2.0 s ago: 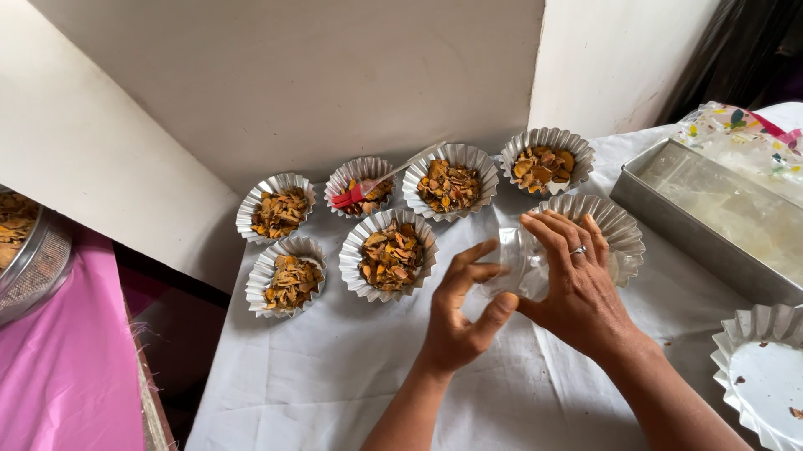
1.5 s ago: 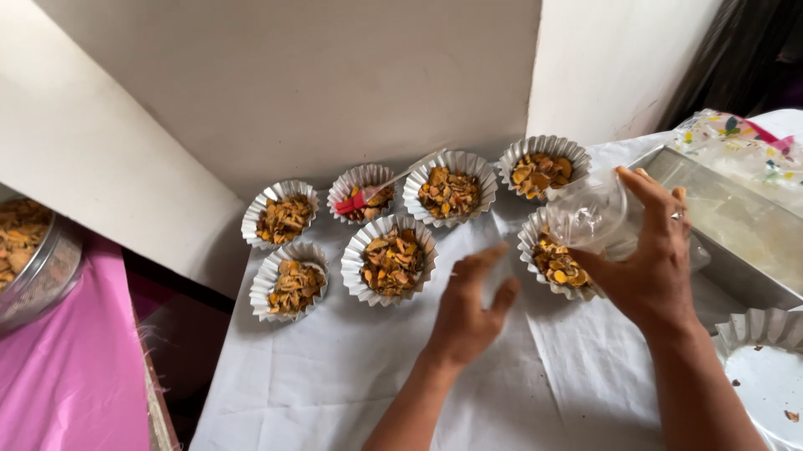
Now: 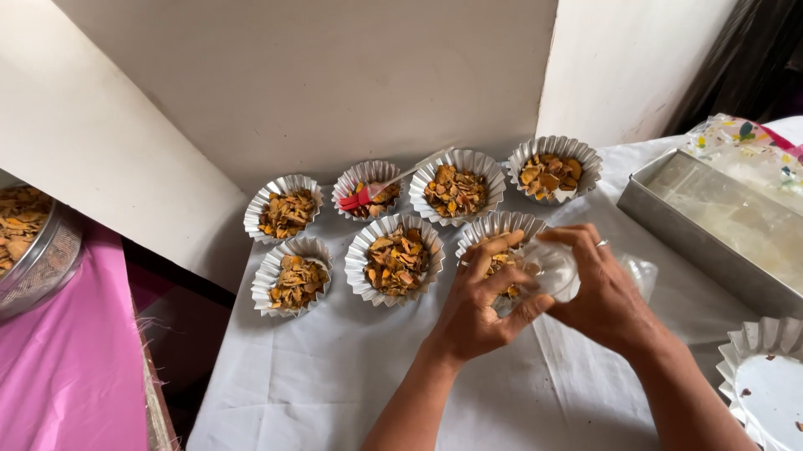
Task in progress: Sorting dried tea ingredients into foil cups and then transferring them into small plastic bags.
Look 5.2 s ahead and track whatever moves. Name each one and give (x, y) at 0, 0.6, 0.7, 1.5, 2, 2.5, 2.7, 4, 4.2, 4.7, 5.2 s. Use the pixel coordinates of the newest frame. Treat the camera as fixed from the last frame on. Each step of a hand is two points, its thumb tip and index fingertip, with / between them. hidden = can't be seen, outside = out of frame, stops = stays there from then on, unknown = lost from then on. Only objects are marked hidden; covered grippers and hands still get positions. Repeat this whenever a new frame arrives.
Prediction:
small clear plastic zip bag: (571, 271) (608, 257) (611, 258) (591, 262) (578, 269) (564, 256) (575, 242) (561, 263) (556, 264) (582, 241) (568, 251)
portion of dried orange-brown slices: (502, 269) (502, 269) (502, 269) (502, 269) (502, 269) (502, 269) (502, 269) (522, 224) (529, 256) (521, 266) (520, 276)
left hand: (549, 306)/(537, 280) (503, 278)/(499, 254) (497, 283)/(501, 256) (502, 232)/(495, 228) (528, 237)/(531, 222) (489, 225)/(493, 214) (510, 253)/(504, 236) (512, 221)/(521, 200) (517, 227)/(522, 192) (518, 252)/(507, 225) (532, 295)/(514, 259)
right hand: (535, 301)/(542, 240) (563, 271)/(567, 210) (562, 269)/(565, 209) (530, 285)/(566, 204) (511, 297)/(547, 212) (515, 288)/(557, 209) (529, 265)/(586, 195) (516, 296)/(549, 212) (514, 294)/(549, 215) (536, 253)/(596, 193) (535, 281)/(573, 207)

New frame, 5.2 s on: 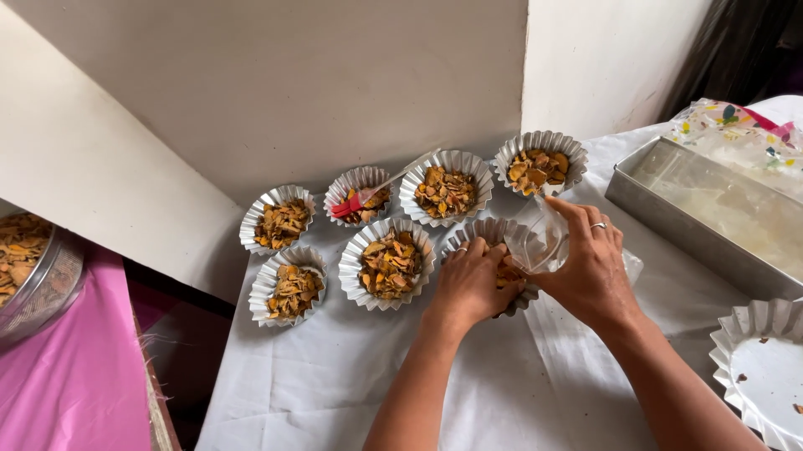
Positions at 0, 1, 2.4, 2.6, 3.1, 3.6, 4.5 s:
portion of dried orange-brown slices: (508, 272) (490, 274) (490, 253) (478, 235) (485, 228) (505, 249) (549, 231)
left hand: (522, 290)/(502, 255) (499, 225)/(484, 232) (489, 255)/(491, 240) (486, 231)/(480, 215) (503, 226)/(487, 208) (498, 225)/(503, 208) (515, 280)/(511, 267)
right hand: (522, 276)/(554, 200) (514, 275)/(550, 199) (515, 275)/(550, 196) (514, 277)/(546, 198) (510, 282)/(537, 204) (503, 285)/(533, 204) (510, 257)/(575, 185)

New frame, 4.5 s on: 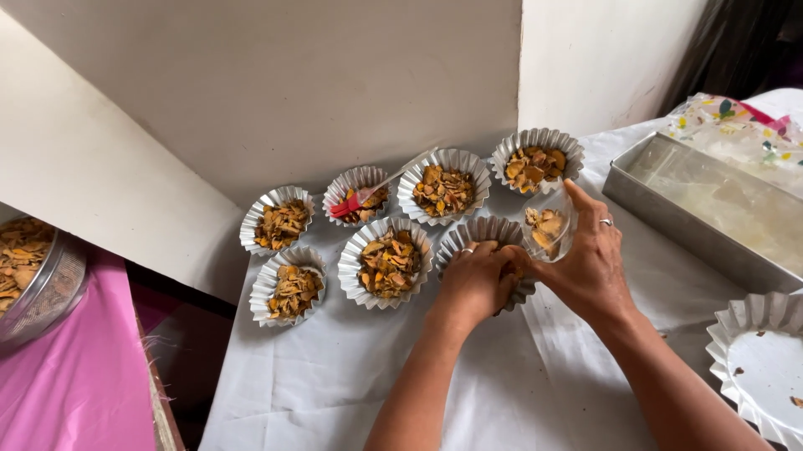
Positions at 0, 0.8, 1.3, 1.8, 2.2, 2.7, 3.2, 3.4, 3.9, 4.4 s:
small clear plastic zip bag: (548, 229) (540, 246) (545, 246) (532, 251) (529, 253) (526, 247) (528, 249) (525, 249) (487, 197) (485, 204)
portion of dried orange-brown slices: (545, 229) (530, 242) (471, 237) (499, 240) (509, 247) (511, 243) (517, 247) (516, 248) (478, 201) (475, 208)
left hand: (512, 279)/(508, 265) (496, 271)/(491, 266) (478, 241)/(480, 223) (505, 246)/(503, 195) (493, 239)/(508, 194) (506, 242)/(495, 197) (538, 275)/(526, 249) (535, 269)/(529, 252) (454, 212)/(454, 200) (455, 216)/(453, 199)
right hand: (506, 257)/(569, 183) (511, 278)/(543, 193) (526, 268)/(544, 200) (508, 286)/(527, 203) (499, 289)/(528, 206) (496, 283)/(533, 198) (518, 278)/(535, 199) (513, 277)/(532, 200) (557, 214)/(561, 197) (550, 214)/(559, 199)

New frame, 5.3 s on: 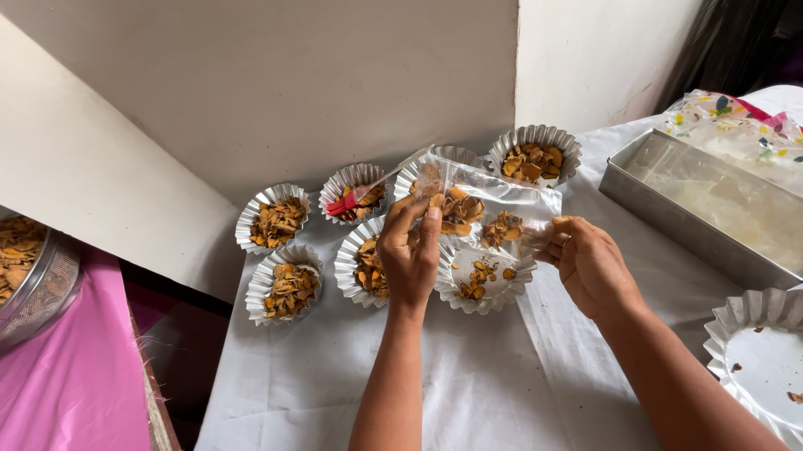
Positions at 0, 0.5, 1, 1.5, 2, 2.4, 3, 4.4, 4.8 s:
small clear plastic zip bag: (483, 210) (489, 211) (548, 236) (629, 193) (574, 203) (567, 209) (565, 209) (526, 234) (530, 231)
portion of dried orange-brown slices: (467, 214) (482, 212) (539, 243) (625, 200) (579, 219) (573, 222) (574, 224) (539, 242) (544, 240)
left hand: (433, 210)/(439, 199) (466, 223)/(473, 208) (535, 271)/(511, 226) (506, 261)/(495, 248) (483, 275)/(498, 251) (479, 276)/(494, 264) (510, 290)/(518, 261) (490, 229)/(491, 208) (486, 224)/(489, 208)
right hand: (553, 218)/(545, 226) (519, 246)/(588, 179) (513, 261)/(577, 194) (593, 194)/(636, 172) (537, 224)/(595, 170) (529, 231)/(584, 176) (530, 238)/(583, 179) (510, 269)/(530, 199) (512, 261)/(538, 192)

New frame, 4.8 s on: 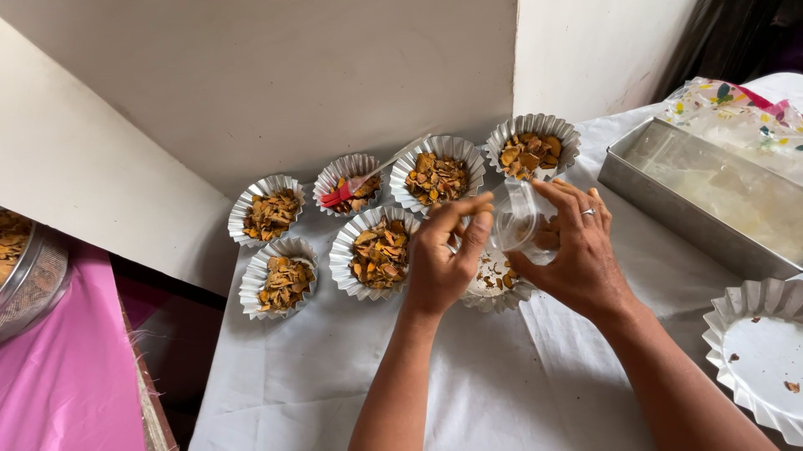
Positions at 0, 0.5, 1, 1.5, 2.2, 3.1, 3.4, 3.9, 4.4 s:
small clear plastic zip bag: (529, 223) (552, 209) (551, 209) (548, 209) (525, 222) stops
portion of dried orange-brown slices: (543, 232) (566, 219) (564, 220) (562, 221) (542, 233) stops
left hand: (485, 216)/(488, 199) (503, 276)/(506, 282) (490, 277)/(493, 271) (489, 283)/(490, 277) (463, 220)/(463, 210) (479, 284)/(483, 267) (479, 273)/(489, 261) (491, 286)/(493, 274) (463, 225)/(464, 224)
right hand: (510, 253)/(538, 183) (525, 235)/(576, 170) (524, 238)/(574, 171) (525, 240)/(573, 172) (512, 256)/(541, 182) stops

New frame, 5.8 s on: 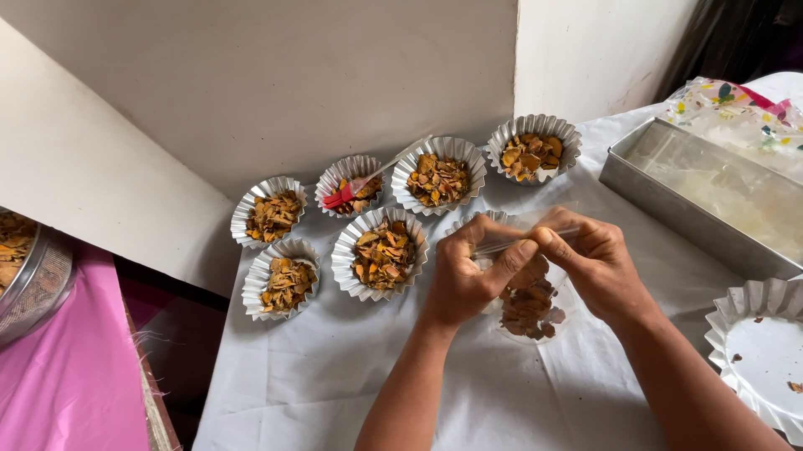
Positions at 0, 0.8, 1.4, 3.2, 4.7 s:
small clear plastic zip bag: (529, 286) (529, 292) (518, 286) (777, 307) (790, 315)
portion of dried orange-brown slices: (528, 298) (529, 308) (517, 299) (796, 323) outside
left hand: (534, 246)/(522, 240) (513, 235)/(504, 254) (494, 225)/(496, 244) (497, 220)/(497, 208) (588, 335)/(595, 292)
right hand: (532, 235)/(524, 252) (535, 235)/(531, 252) (539, 227)/(523, 244) (760, 365)/(777, 290) unknown

